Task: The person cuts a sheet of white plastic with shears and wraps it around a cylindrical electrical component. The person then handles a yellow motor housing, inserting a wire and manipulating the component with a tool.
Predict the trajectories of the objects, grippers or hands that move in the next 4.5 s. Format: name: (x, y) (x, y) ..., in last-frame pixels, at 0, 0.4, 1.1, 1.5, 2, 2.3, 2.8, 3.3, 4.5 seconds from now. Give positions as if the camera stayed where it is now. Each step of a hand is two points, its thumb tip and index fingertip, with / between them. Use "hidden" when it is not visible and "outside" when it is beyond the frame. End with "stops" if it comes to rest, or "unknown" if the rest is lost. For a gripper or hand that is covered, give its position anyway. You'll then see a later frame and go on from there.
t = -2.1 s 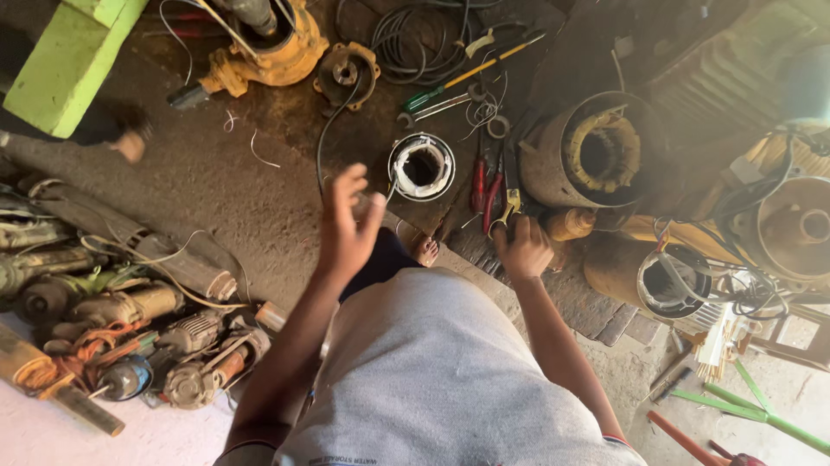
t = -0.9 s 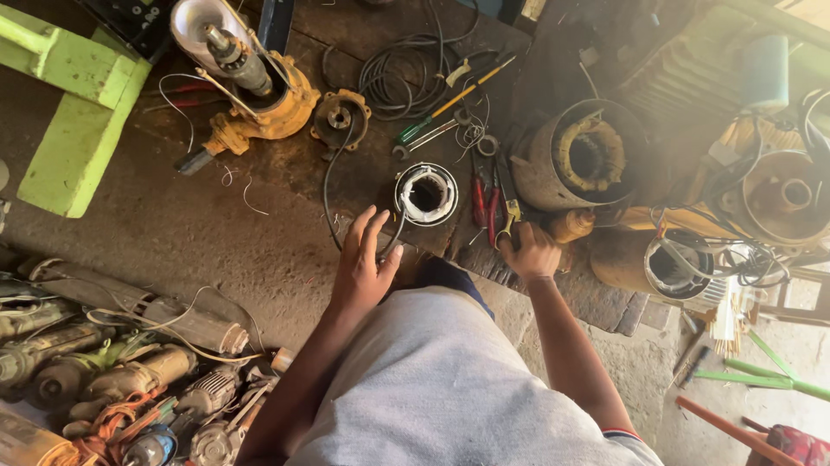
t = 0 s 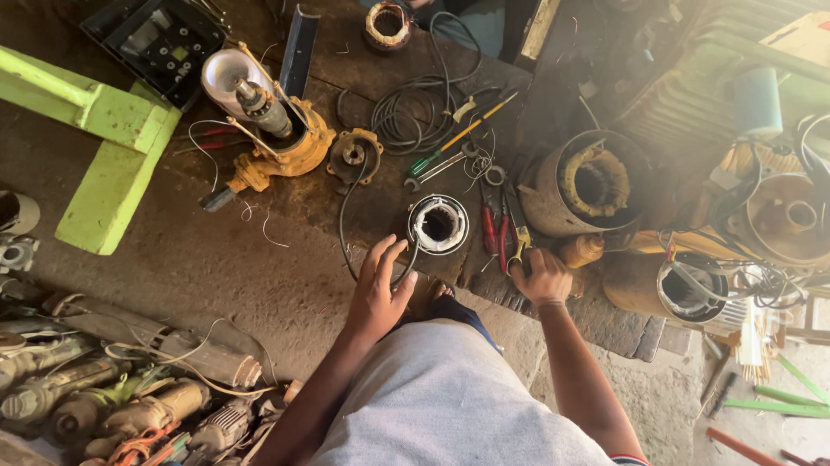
shears with brass handles: (520, 233) (520, 233) (529, 244) (527, 246) (544, 241) (558, 234) (558, 240) (558, 241) (542, 237)
left hand: (414, 275)/(401, 241) (411, 274)/(399, 240) (396, 264)/(383, 234) (416, 267)/(402, 237) (426, 277)/(408, 251) (408, 275)/(389, 252) (416, 275)/(397, 251) (378, 280)/(355, 259) (256, 340)/(214, 355)
right hand: (520, 261)/(528, 261) (521, 259)/(530, 258) (523, 270)/(535, 265) (519, 271)/(523, 276) (539, 282)/(526, 273) (543, 268)/(543, 278) (548, 274)/(551, 284) (546, 274)/(549, 284) (540, 274)/(538, 280)

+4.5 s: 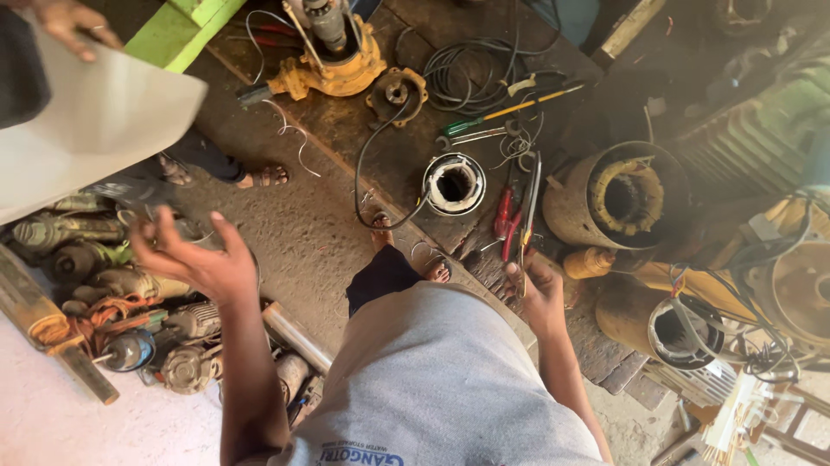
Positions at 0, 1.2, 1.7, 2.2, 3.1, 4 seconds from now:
shears with brass handles: (528, 230) (512, 222) (492, 216) (438, 154) (690, 98) (462, 234)
large white plastic sheet: (91, 123) (204, 238) (219, 240) (324, 224) (466, 163) (498, 140)
left hand: (204, 211)/(152, 204) (139, 231)/(22, 236) (201, 260)/(193, 258) (426, 174)/(442, 172) (364, 169)/(354, 141) (412, 158)/(390, 121)
right hand: (511, 267)/(507, 272) (501, 261)/(504, 267) (484, 260)/(482, 257) (418, 213)/(425, 179) (626, 130)/(657, 115) (466, 281)/(455, 278)

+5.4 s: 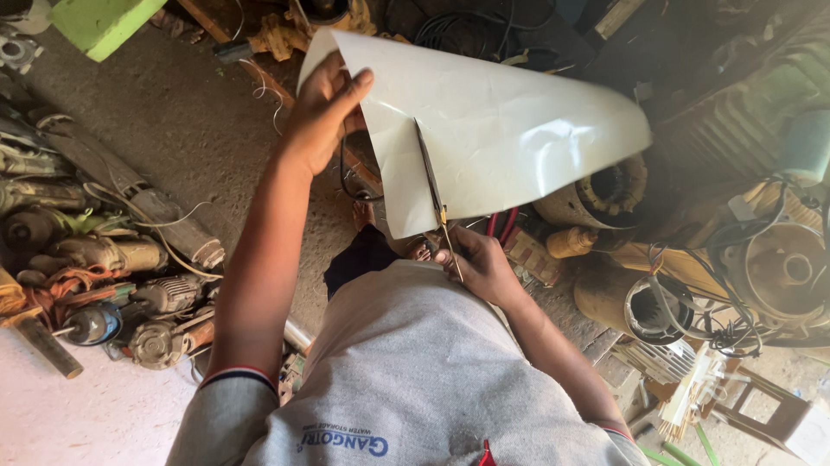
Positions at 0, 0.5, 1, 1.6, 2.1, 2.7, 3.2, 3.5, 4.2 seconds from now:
shears with brass handles: (440, 208) (439, 197) (438, 200) (441, 194) (447, 176) (443, 171) (457, 190) (445, 177) (442, 140)
large white plastic sheet: (480, 129) (489, 132) (483, 116) (492, 129) (529, 133) (547, 165) (518, 134) (525, 137) (545, 161)
left hand: (372, 85)/(364, 59) (401, 131)/(369, 44) (369, 63)/(359, 26) (385, 114)/(375, 58) (405, 113)/(402, 82) (398, 103)/(406, 86) (377, 77)/(389, 64) (394, 94)/(396, 82) (408, 91)/(417, 77)
right hand: (436, 257)/(438, 252) (445, 241)/(430, 217) (435, 251)/(439, 249) (437, 239)/(440, 239) (448, 222)/(441, 209) (449, 221)/(444, 221) (476, 237)/(452, 230) (454, 217)/(447, 222) (435, 184)/(444, 199)

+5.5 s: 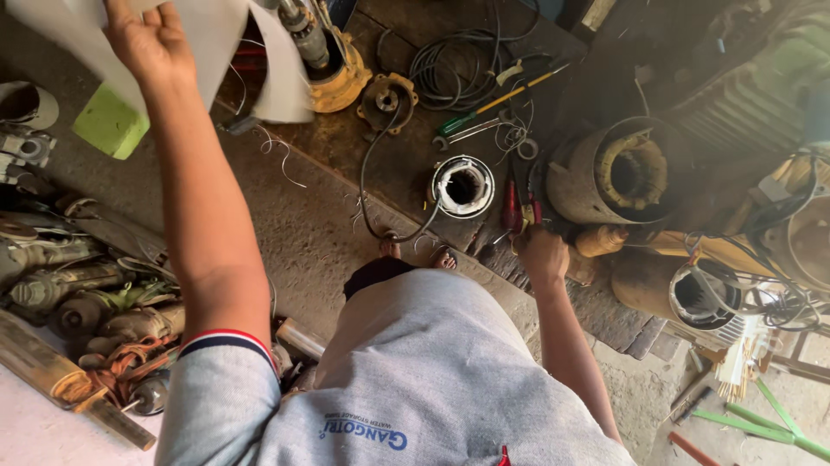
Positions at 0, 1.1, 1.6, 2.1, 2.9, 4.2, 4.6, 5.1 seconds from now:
shears with brass handles: (527, 210) (542, 181) stops
large white plastic sheet: (169, 39) outside hidden hidden hidden hidden hidden hidden
white plastic strip: (283, 71) (389, 163) (540, 198) (512, 172) (504, 179) (495, 201) (495, 204) (469, 189)
black power cable: (363, 207) (363, 207) (363, 207) (363, 207) (363, 207) (363, 207) (376, 183) (407, 107)
left hand: outside (379, 173)/(380, 161) (468, 123)/(473, 101) (491, 135)/(506, 124) (473, 140)/(473, 124) (470, 146)/(452, 138) (438, 228)/(433, 209) (496, 178)/(480, 161)
right hand: (513, 234)/(527, 237) (474, 194)/(493, 157) (545, 179)/(549, 178) (518, 161)/(522, 156) (514, 167)/(523, 151) (513, 171)/(522, 149) (499, 225)/(490, 207) (474, 201)/(486, 191)

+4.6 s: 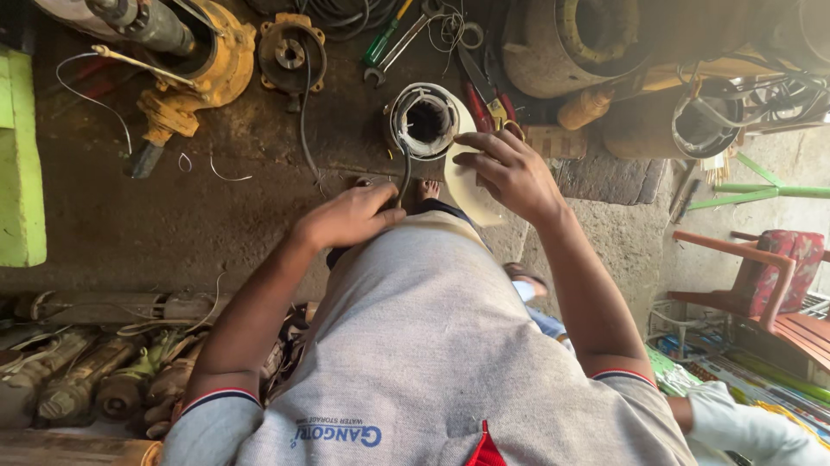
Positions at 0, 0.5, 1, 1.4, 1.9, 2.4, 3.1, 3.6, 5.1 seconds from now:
white plastic strip: (460, 155) (427, 156) (461, 115) (428, 158) (430, 156) (427, 151) (387, 137) (384, 146) (376, 158)
black power cable: (327, 194) (312, 109) (327, 100) (311, 119) (297, 206) stops
left hand: (414, 209)/(400, 189) (450, 136)/(423, 123) (454, 116)/(471, 100) (407, 128)/(419, 117) (396, 132)/(408, 123) (417, 121)/(413, 126) (399, 171)/(357, 116) (386, 129)/(373, 125) (376, 125)/(359, 117)
right hand: (474, 174)/(457, 162) (437, 162)/(445, 146) (426, 158)/(435, 149) (435, 167)/(434, 149) (425, 169)/(436, 143) (435, 168)/(435, 155) (414, 186)/(418, 109) (417, 196)/(408, 101) (418, 162)/(423, 94)

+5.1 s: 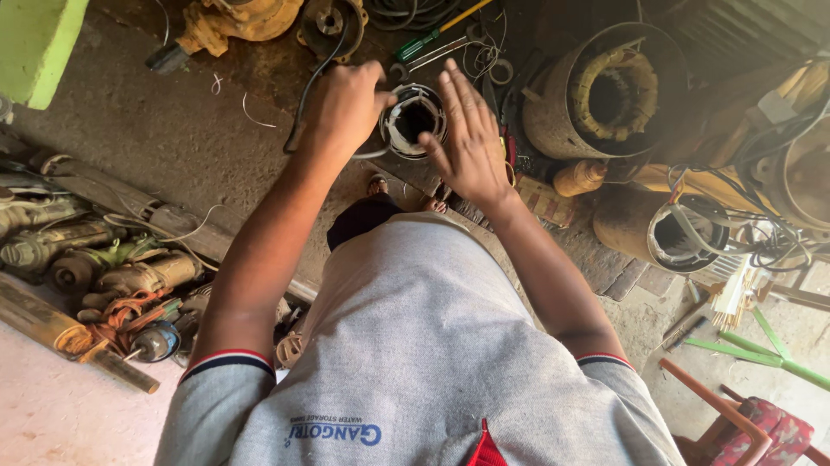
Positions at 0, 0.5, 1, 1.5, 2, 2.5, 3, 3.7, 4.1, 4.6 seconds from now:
white plastic strip: (386, 127) (391, 117) (394, 106) stops
amber plastic bottle: (580, 177) (580, 177) (580, 177) (580, 177) (580, 177) (580, 177) (605, 158) (556, 123) outside outside
left hand: (397, 92)/(384, 80) (391, 108)/(390, 89) (386, 96)/(387, 84) (328, 142)/(324, 122) (309, 167)/(302, 148) (302, 87)/(293, 65) (360, 5)/outside (339, 52)/(308, 10) (338, 54)/(297, 1) (337, 51)/outside
right hand: (420, 136)/(448, 74) (436, 149)/(450, 84) (446, 155)/(462, 90) (433, 162)/(467, 102) (447, 157)/(479, 107) (471, 140)/(494, 104) (581, 148)/(631, 163) (528, 124)/(577, 106) (422, 14)/outside (399, 3)/outside

